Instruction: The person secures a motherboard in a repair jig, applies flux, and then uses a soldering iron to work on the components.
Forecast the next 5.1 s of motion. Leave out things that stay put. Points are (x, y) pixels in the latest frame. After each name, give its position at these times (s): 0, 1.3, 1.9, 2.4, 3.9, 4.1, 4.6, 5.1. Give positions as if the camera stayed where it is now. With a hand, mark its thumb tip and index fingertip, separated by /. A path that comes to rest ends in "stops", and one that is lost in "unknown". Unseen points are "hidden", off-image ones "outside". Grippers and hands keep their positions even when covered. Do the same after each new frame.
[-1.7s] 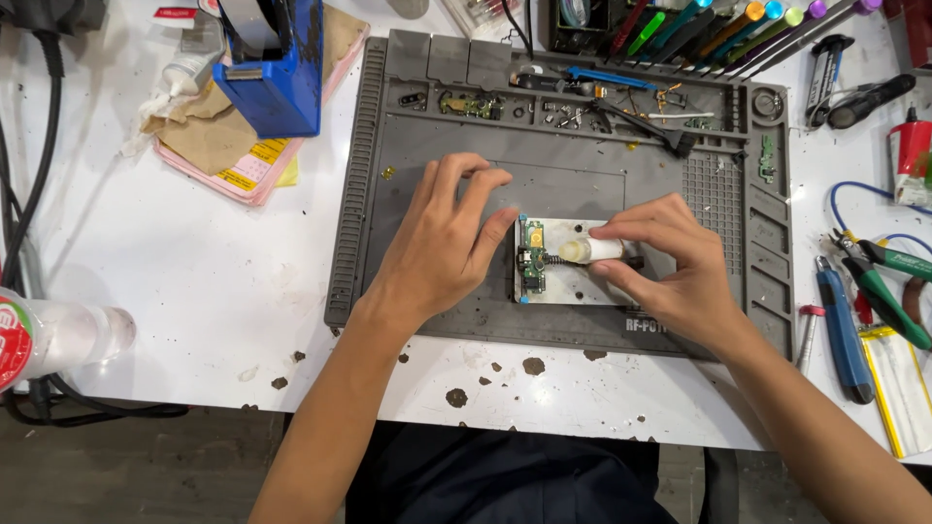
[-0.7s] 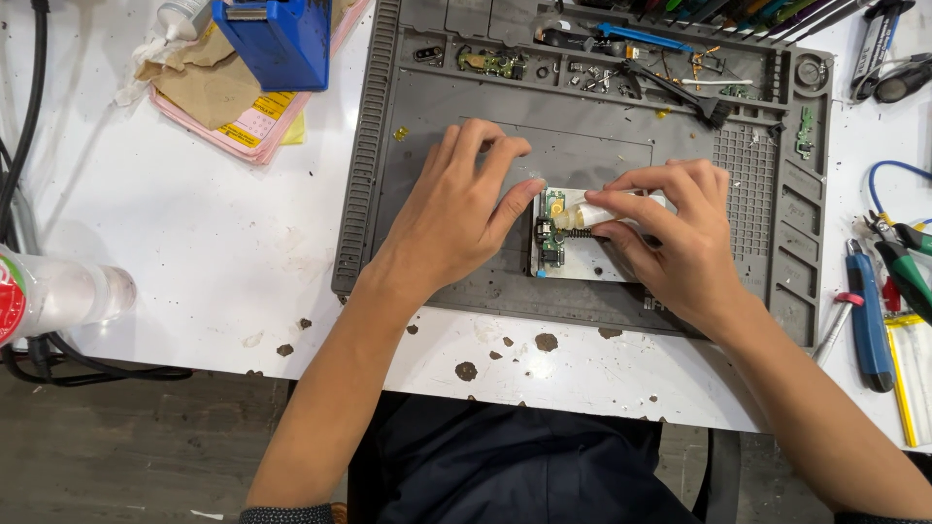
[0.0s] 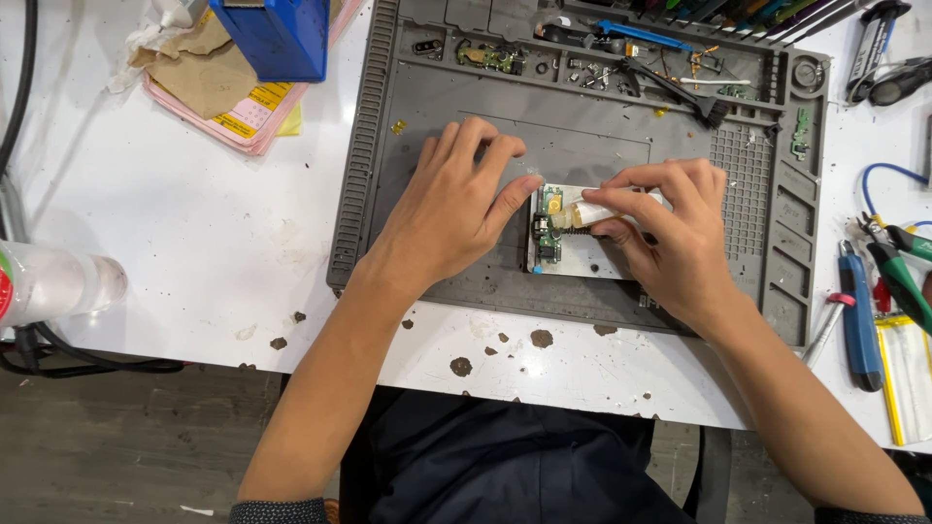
left hand: (532, 181)/(517, 161) (465, 179)/(491, 156) (468, 179)/(489, 167) (474, 184)/(482, 178) (530, 191)/(491, 146) (531, 192)/(489, 147) stops
right hand: (590, 216)/(589, 195) (592, 202)/(584, 195) (590, 204)/(583, 194) (593, 195)/(581, 196) (594, 194)/(585, 192) (591, 196)/(584, 193) (597, 186)/(582, 195) (591, 194)/(586, 192)

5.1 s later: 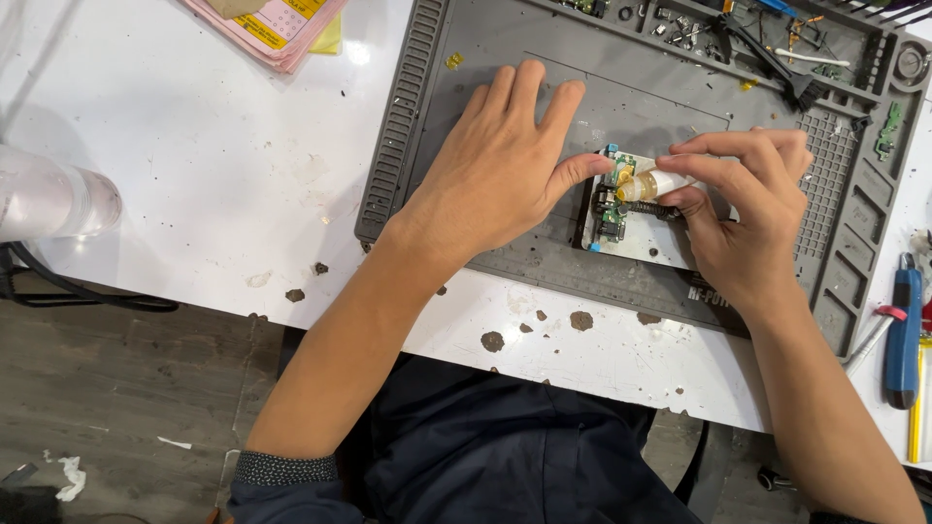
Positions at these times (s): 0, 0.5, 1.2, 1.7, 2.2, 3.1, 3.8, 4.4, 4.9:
flux syringe with white label: (657, 183) (656, 184) (655, 185) (659, 183) (667, 186) outside outside outside outside
left hand: (607, 165)/(564, 100) (607, 164)/(563, 104) (606, 165)/(562, 102) (610, 165)/(562, 104) (608, 165)/(563, 104) (597, 149)/(571, 98) (584, 155)/(565, 105) (571, 165)/(557, 111) (569, 158)/(554, 108)
right hand: (667, 169)/(664, 165) (670, 173)/(665, 165) (673, 163)/(661, 170) (672, 171)/(669, 164) (671, 189)/(672, 165) outside outside outside unknown

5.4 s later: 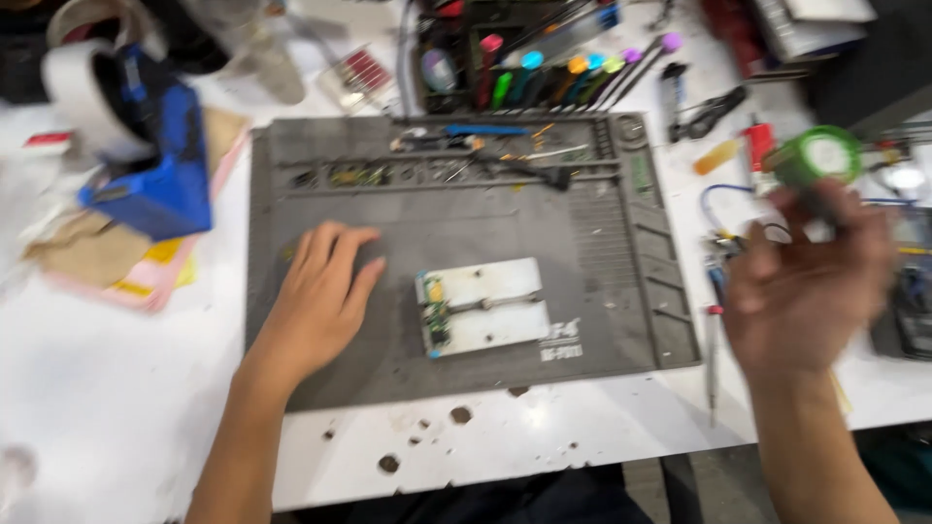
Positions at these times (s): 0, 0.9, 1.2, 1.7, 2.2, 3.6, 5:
black soldering iron: (818, 207) (566, 324) (563, 331) (551, 334) stops
left hand: (378, 264)/(377, 244) (389, 231)/(394, 231) (398, 296)/(404, 258) (427, 357)/(422, 275) (428, 354)/(421, 273) (433, 374)/(419, 273) (440, 366)/(418, 273)
right hand: (867, 218)/(839, 192) (489, 317)/(493, 305) (485, 314)/(489, 311) (477, 313)/(491, 321) (477, 316)/(493, 326) (477, 315)/(491, 323) (477, 320)/(499, 328)

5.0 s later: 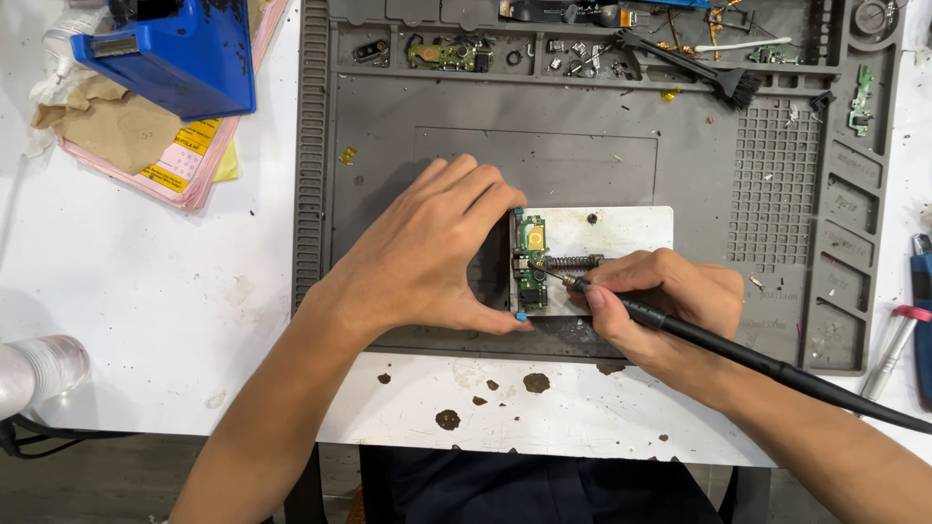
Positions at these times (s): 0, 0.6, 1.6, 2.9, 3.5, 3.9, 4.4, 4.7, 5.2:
black soldering iron: (696, 336) (695, 339) (696, 342) (738, 281) (707, 305) (699, 316) (697, 325) stops
right hand: (590, 289)/(617, 303) (583, 289)/(615, 304) (580, 291)/(613, 300) (643, 268)/(648, 250) (597, 292)/(615, 271) (595, 298)/(602, 284) (587, 297)/(590, 286) (591, 299)/(591, 280) (587, 299)/(586, 286)

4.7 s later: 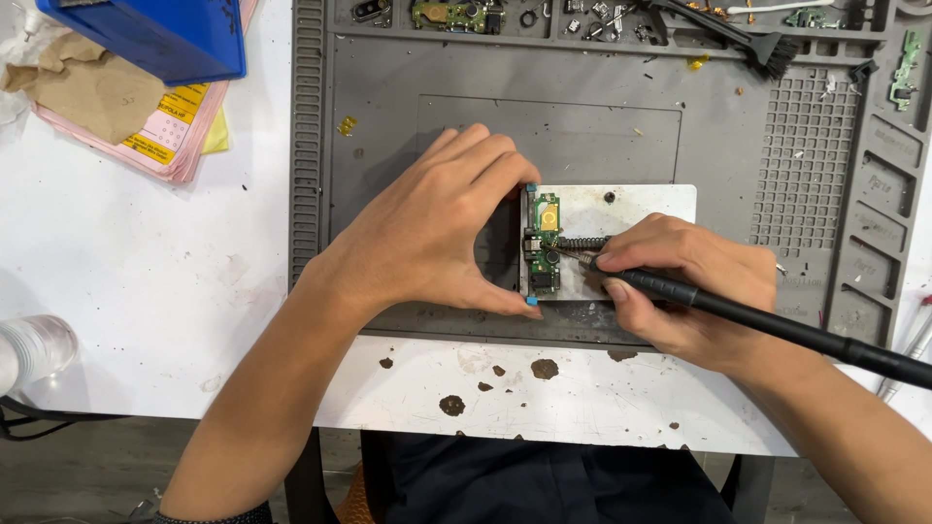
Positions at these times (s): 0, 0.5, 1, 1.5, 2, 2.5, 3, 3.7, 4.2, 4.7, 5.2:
black soldering iron: (725, 309) (726, 312) (724, 326) (726, 322) (723, 327) (754, 303) (746, 227) (723, 233) (730, 215) (723, 193) (722, 190)
right hand: (608, 283)/(608, 264) (604, 283)/(603, 270) (600, 279)/(603, 272) (601, 284)/(606, 274) (597, 281)/(601, 273) (632, 272)/(641, 256) (641, 244)/(640, 230) (619, 247)/(619, 235) (632, 226)/(633, 223) (630, 220)/(624, 215) (628, 218)/(621, 215)

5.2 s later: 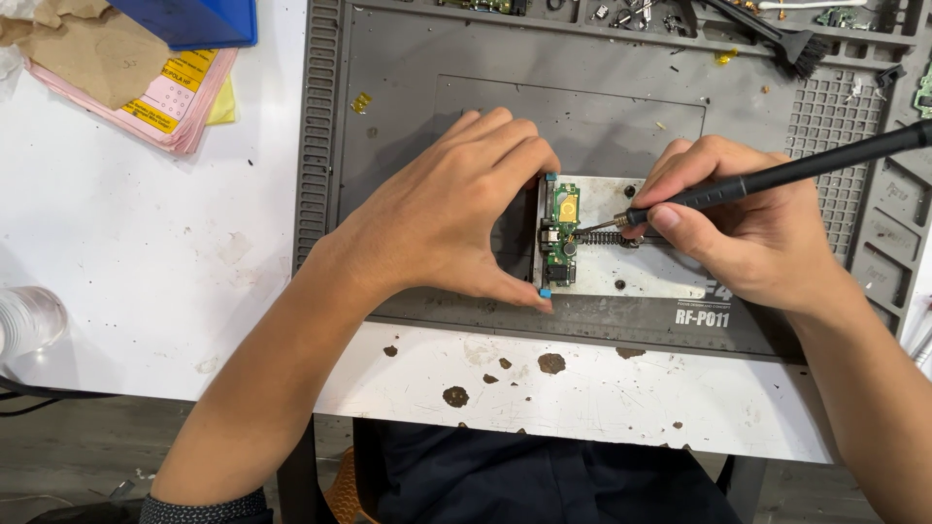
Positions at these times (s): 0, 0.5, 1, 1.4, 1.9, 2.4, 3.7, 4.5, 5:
black soldering iron: (753, 183) (755, 203) (768, 213) (771, 214) (770, 217) (773, 218) (786, 199) (772, 208) (796, 187)
left hand: (547, 322)/(541, 187) (566, 259)/(542, 227) (566, 238)/(536, 261) (522, 237)/(529, 285) (540, 259)/(533, 293) (524, 254)/(521, 299) (537, 231)/(524, 273) (529, 234)/(533, 271) (549, 212)/(542, 226)
right hand: (652, 208)/(644, 205) (650, 225)/(651, 216) (650, 231)/(654, 226) (649, 234)/(654, 225) (650, 237)/(655, 227) (650, 238)/(652, 225) (669, 216)/(667, 206) (648, 230)/(648, 218) (684, 204)/(679, 195)

